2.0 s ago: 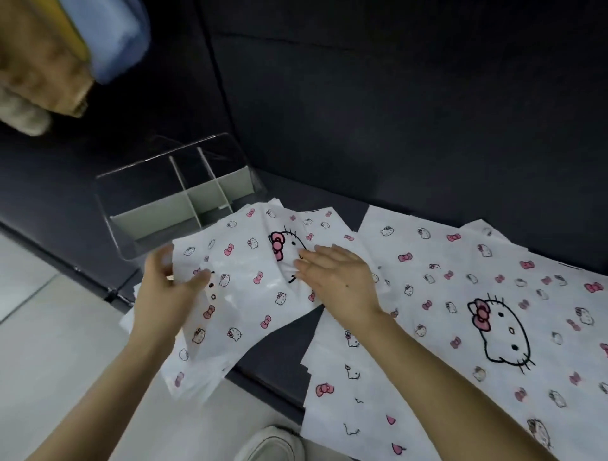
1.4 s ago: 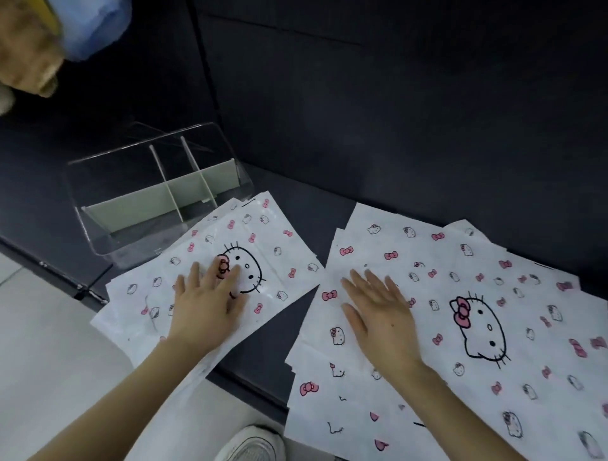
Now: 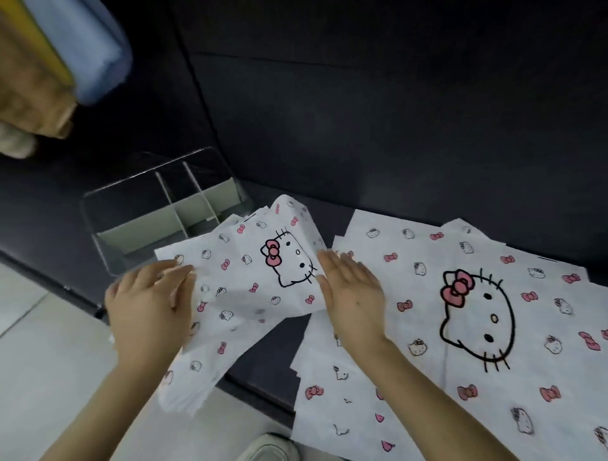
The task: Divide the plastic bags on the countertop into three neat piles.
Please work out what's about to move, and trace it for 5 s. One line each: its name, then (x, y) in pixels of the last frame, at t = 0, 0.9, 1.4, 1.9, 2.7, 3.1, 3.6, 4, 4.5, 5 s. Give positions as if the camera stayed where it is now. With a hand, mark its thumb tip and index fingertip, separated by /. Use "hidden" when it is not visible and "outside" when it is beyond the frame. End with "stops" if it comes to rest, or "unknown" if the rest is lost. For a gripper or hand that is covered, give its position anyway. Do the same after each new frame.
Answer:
small Hello Kitty plastic bag: (252, 271) (217, 292) (217, 292) (217, 292) (217, 292) (217, 292) (217, 292) (217, 292) (217, 292) hidden
large Hello Kitty plastic bag: (456, 318) (456, 318) (458, 315) outside outside outside stops
small Hello Kitty plastic bag: hidden hidden hidden (408, 308) (408, 308) (408, 308) (408, 308) (442, 318) (304, 266) (219, 294)
left hand: (185, 272)/(185, 272) (359, 307)/(344, 302) (406, 308)/(384, 306) outside/(606, 307) outside outside (393, 324)/(366, 290) (406, 315)/(393, 310) (259, 270)/(255, 271) (264, 312)/(253, 298)
right hand: (321, 270)/(322, 256) (495, 345)/(520, 338) (585, 360)/(563, 357) outside outside outside (511, 369)/(512, 360) (534, 355)/(520, 350) (384, 279)/(377, 270) (300, 271)/(281, 257)

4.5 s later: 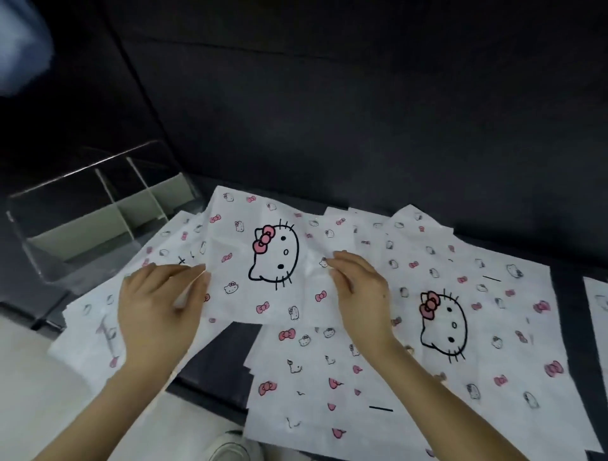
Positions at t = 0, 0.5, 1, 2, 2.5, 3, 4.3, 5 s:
small Hello Kitty plastic bag: (252, 261) (167, 296) (173, 299) (173, 299) hidden hidden hidden hidden
small Hello Kitty plastic bag: (418, 318) (418, 318) (418, 318) (370, 296) (173, 294) (171, 290) (171, 290) hidden
small Hello Kitty plastic bag: hidden hidden hidden hidden (401, 301) (401, 301) (369, 300) (202, 292)
left hand: (200, 269)/(200, 270) (217, 310)/(209, 297) (241, 307)/(229, 291) (291, 279)/(291, 270) (162, 285)/(163, 268) (213, 299)/(206, 291) (320, 252)/(317, 256) (235, 285)/(233, 271)
right hand: (335, 270)/(328, 261) (256, 267)/(236, 253) (381, 294)/(405, 279) (403, 292)/(407, 275) (195, 274)/(204, 251) (373, 301)/(389, 283) (421, 262)/(415, 258) (262, 245)/(261, 236)

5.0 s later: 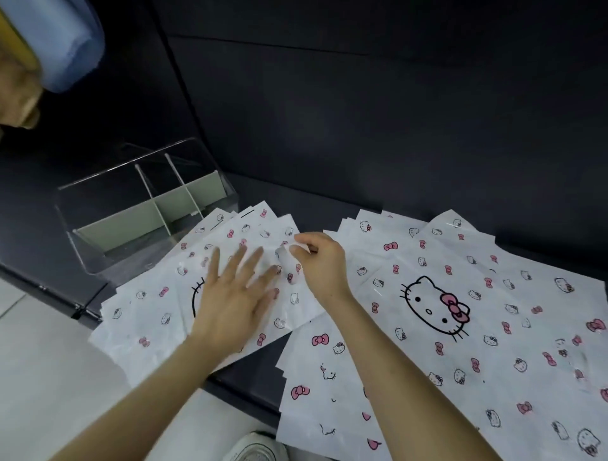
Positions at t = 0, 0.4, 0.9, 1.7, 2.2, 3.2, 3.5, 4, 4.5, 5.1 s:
small Hello Kitty plastic bag: (233, 290) (206, 294) (206, 294) hidden hidden hidden hidden hidden hidden hidden
small Hello Kitty plastic bag: (437, 318) (437, 318) (438, 334) (201, 301) (209, 298) (209, 298) (209, 298) hidden hidden hidden
small Hello Kitty plastic bag: hidden hidden hidden (428, 327) (428, 327) (386, 314) (269, 312) (214, 299) (214, 285) (214, 285)
left hand: (267, 285)/(265, 271) (251, 285)/(241, 275) (382, 274)/(365, 267) (198, 233)/(199, 203) (265, 286)/(255, 262) (365, 251)/(355, 268) (260, 243)/(262, 224) (267, 272)/(270, 254) (276, 296)/(274, 275) (485, 298)/(455, 266)
right hand: (295, 246)/(294, 237) (422, 305)/(436, 292) (484, 332)/(476, 325) (418, 322)/(423, 308) (427, 319)/(442, 294) (458, 327)/(459, 291) (412, 328)/(416, 306) (413, 328)/(416, 307) (496, 329)/(510, 308) (602, 334)/(575, 310)

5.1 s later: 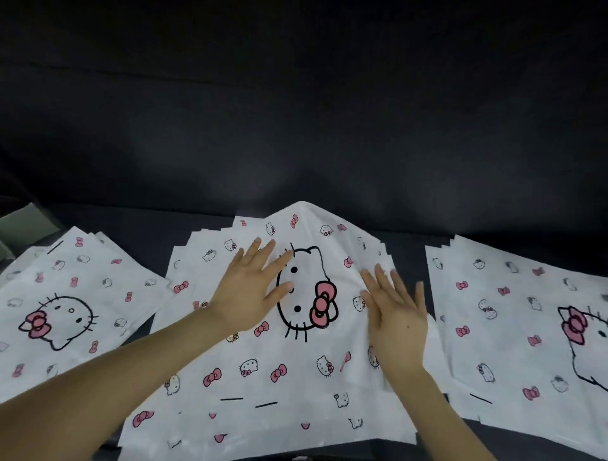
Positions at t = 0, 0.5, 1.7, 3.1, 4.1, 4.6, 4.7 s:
large Hello Kitty plastic bag: (318, 299) (494, 322) (514, 327) stops
small Hello Kitty plastic bag: hidden (319, 332) (319, 332) (13, 339) (22, 346) stops
small Hello Kitty plastic bag: hidden hidden hidden (298, 312) (298, 312) (291, 303) (287, 303)
left hand: (294, 277)/(286, 255) (464, 305)/(437, 295) (294, 320)/(277, 321) (7, 260)/(27, 232) (164, 302)/(160, 298) (258, 268)/(234, 233) (262, 273)/(248, 244)
right hand: (369, 284)/(364, 270) outside/(599, 305) (375, 339)/(383, 331) (179, 285)/(163, 262) (319, 315)/(342, 299) (314, 316)/(308, 296) (311, 315)/(297, 301)

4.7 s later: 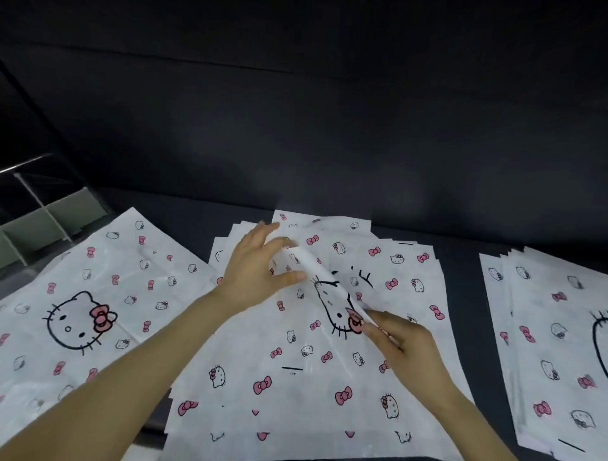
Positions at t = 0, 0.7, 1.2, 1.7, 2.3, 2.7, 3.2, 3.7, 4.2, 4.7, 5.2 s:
small Hello Kitty plastic bag: (337, 304) (90, 313) (79, 320) stops
large Hello Kitty plastic bag: (318, 380) (318, 380) (318, 380) (318, 380) (353, 314) (527, 320) outside (607, 372) stops
small Hello Kitty plastic bag: hidden hidden hidden hidden hidden (336, 333) (336, 333) (336, 333) (336, 333) (338, 335) (222, 342)
left hand: (309, 271)/(293, 239) (17, 274)/(23, 244) (148, 308)/(153, 276) (235, 296)/(224, 292) (333, 279)/(316, 228) (487, 302)/(455, 236) outside/(563, 341) (569, 409)/(572, 363) (351, 301)/(326, 293) (325, 287)/(312, 237) (197, 268)/(201, 254)
right hand: (365, 319)/(349, 303) (269, 315)/(279, 300) (270, 312)/(281, 297) (373, 325)/(392, 314) (409, 315)/(403, 298) outside outside outside (401, 324)/(407, 317) (397, 324)/(386, 307) (270, 282)/(266, 270)

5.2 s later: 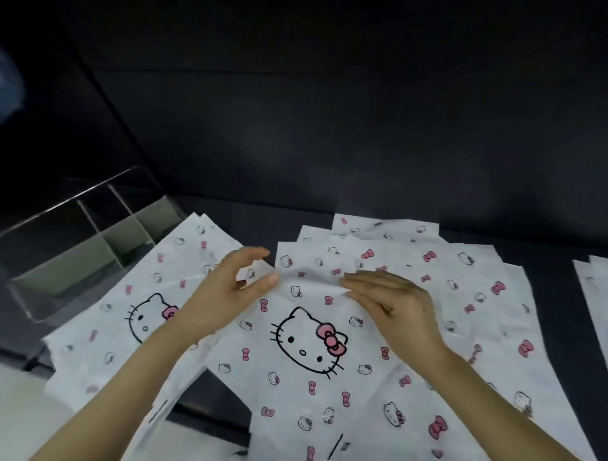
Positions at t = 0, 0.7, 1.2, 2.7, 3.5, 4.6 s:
small Hello Kitty plastic bag: (304, 347) (157, 326) (187, 300) (187, 300) (187, 300) hidden
small Hello Kitty plastic bag: (447, 323) (447, 323) (447, 323) (531, 372) (436, 337) (155, 323)
left hand: (278, 273)/(278, 259) (135, 291)/(131, 245) (205, 313)/(204, 301) (497, 328)/(475, 256) (380, 295)/(381, 296) (208, 304)/(200, 294)
right hand: (350, 288)/(342, 276) (229, 318)/(235, 304) (289, 296)/(297, 293) (588, 355)/(573, 345) (432, 273)/(422, 255) (286, 269)/(284, 251)

